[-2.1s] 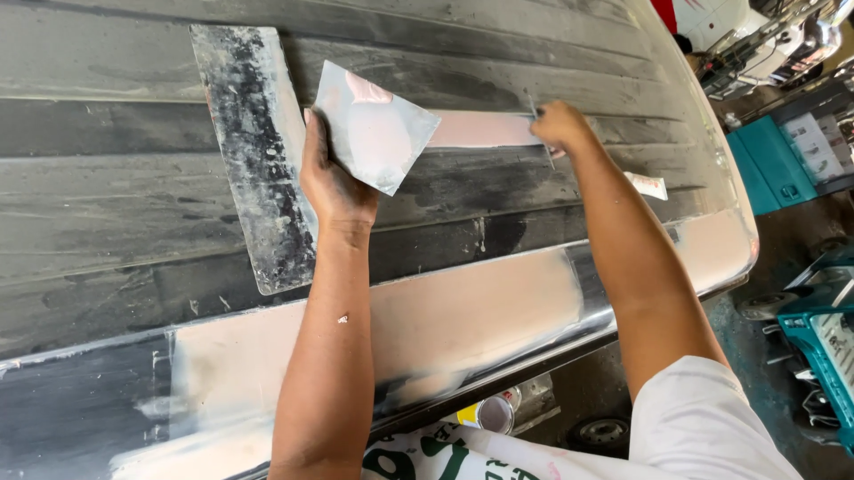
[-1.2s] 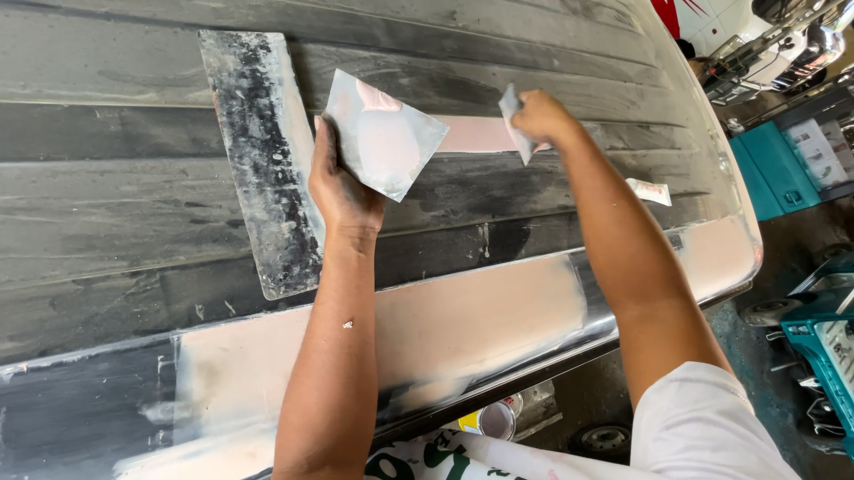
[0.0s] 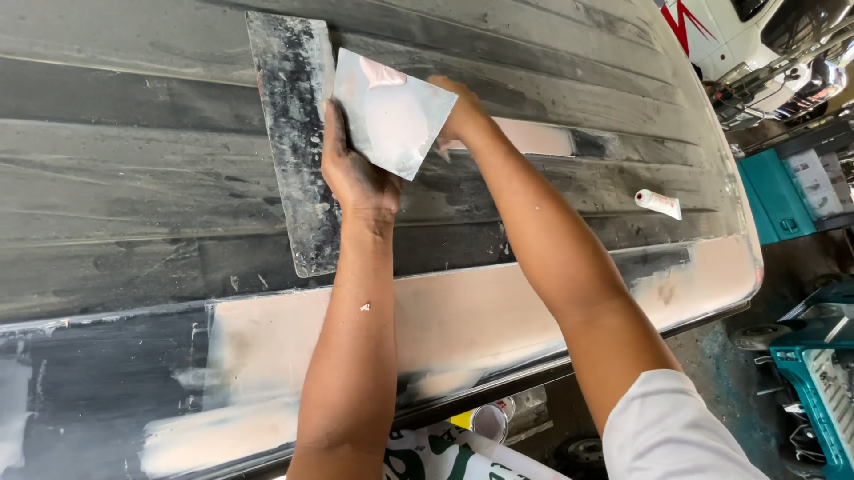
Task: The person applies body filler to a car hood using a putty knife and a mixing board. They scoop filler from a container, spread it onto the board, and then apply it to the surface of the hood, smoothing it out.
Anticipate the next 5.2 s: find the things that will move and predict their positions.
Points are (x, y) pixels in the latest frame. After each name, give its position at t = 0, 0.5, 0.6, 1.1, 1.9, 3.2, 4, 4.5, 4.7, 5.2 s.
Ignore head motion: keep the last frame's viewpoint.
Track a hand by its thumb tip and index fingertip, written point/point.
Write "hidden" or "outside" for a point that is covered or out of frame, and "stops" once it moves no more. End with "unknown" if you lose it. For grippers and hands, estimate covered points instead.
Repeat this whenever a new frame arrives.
square metal mixing plate with pink filler: (390, 113) (385, 115) (382, 114) (365, 109) (367, 115) (385, 123) (381, 128) (482, 172) (451, 154) (409, 121)
small flat metal putty spreader: (442, 147) (523, 107) (517, 111) (459, 124) (448, 118) (551, 135) (620, 123) (542, 178) (531, 186) (585, 138)
left hand: (330, 106)/(352, 83) (323, 105)/(346, 82) (320, 106)/(343, 82) (303, 105)/(321, 84) (301, 107)/(321, 95) (340, 102)/(361, 82) (344, 106)/(358, 85) (446, 143)/(467, 119) (406, 122)/(422, 107) (360, 96)/(382, 90)
right hand: (432, 116)/(428, 118) (532, 109)/(533, 108) (528, 112)/(513, 104) (493, 108)/(454, 127) (475, 111)/(445, 134) (580, 132)/(545, 150) (624, 125)/(608, 115) (544, 190)/(533, 160) (548, 182)/(542, 174) (587, 136)/(593, 132)

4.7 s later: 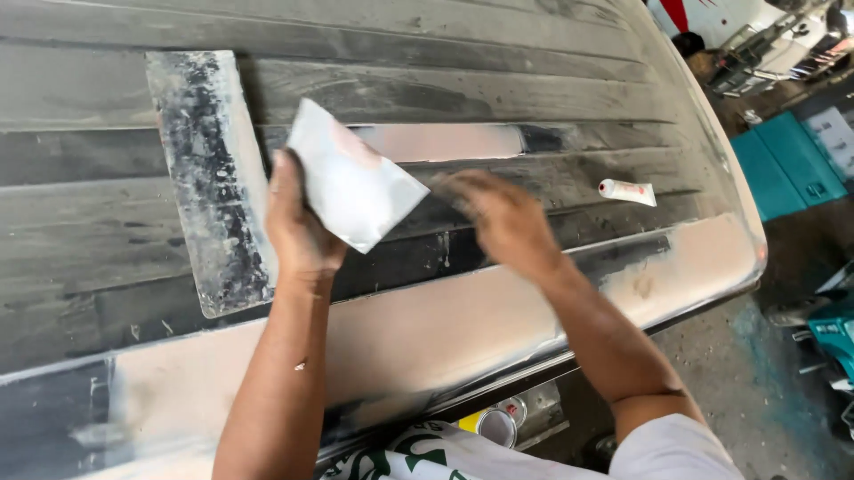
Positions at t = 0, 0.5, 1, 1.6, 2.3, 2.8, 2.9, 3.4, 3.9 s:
square metal mixing plate with pink filler: (351, 177) (305, 149) (309, 146) (296, 142) (312, 154) (262, 154) (264, 156) (276, 161) (280, 159)
small flat metal putty spreader: (454, 197) (541, 134) (520, 139) (416, 155) (384, 96) (572, 112) (577, 130) (552, 136) (467, 138)
left hand: (288, 153)/(316, 132) (244, 131)/(273, 121) (237, 140)/(269, 117) (223, 143)/(260, 115) (246, 137)/(270, 123) (200, 143)/(230, 113) (206, 142)/(232, 115) (220, 143)/(247, 124) (220, 130)/(253, 126)
right hand: (467, 192)/(465, 183) (542, 132)/(550, 126) (515, 135)/(520, 134) (378, 124)/(407, 146) (390, 115)/(400, 108) (580, 117)/(587, 106) (582, 131)/(589, 120) (557, 139)/(563, 126) (473, 136)/(484, 129)

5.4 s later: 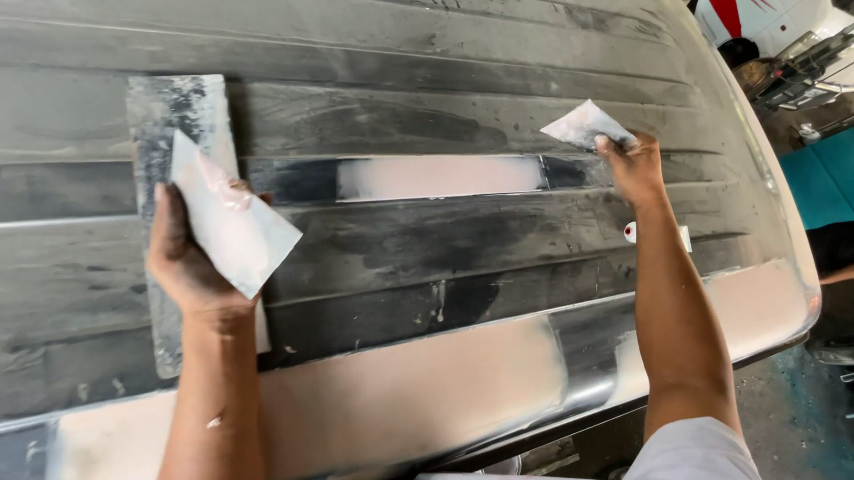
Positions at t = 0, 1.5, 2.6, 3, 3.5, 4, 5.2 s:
square metal mixing plate with pink filler: (229, 216) (256, 215) (319, 248) (324, 230) (272, 226) (258, 210) (368, 325)
small flat metal putty spreader: (587, 128) (426, 162) (342, 191) (439, 209) (433, 242) (556, 165) (400, 372)
left hand: (162, 188)/(204, 171) (178, 180)/(224, 172) (296, 194)/(317, 197) (264, 194)/(292, 187) (203, 183)/(242, 171) (188, 172)/(224, 167) (321, 288)/(351, 286)
right hand: (595, 137)/(610, 156) (441, 165)/(425, 164) (341, 205)/(326, 154) (461, 235)/(469, 190) (474, 252)/(447, 234) (581, 170)/(558, 151) (438, 386)/(371, 376)

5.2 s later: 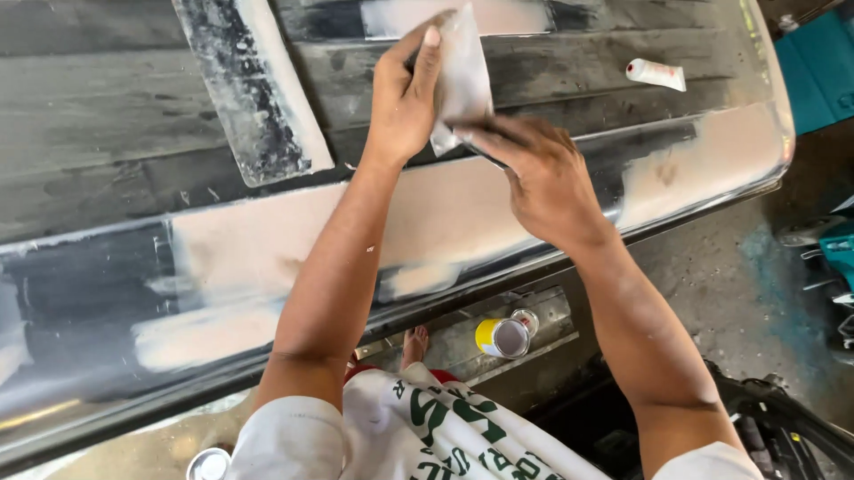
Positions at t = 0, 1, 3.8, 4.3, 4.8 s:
square metal mixing plate with pink filler: (460, 77) (273, 92) (267, 99) (263, 98) hidden
small flat metal putty spreader: (480, 139) (418, 204) (474, 289) (429, 183) (452, 268)
left hand: (427, 27)/(438, 51) (188, 61)/(204, 48) (183, 67)/(198, 53) (170, 65)/(184, 47) unknown
right hand: (510, 155)/(460, 138) (452, 218)/(402, 206) (502, 303)/(463, 278) (467, 186)/(421, 181) (483, 279)/(436, 264)

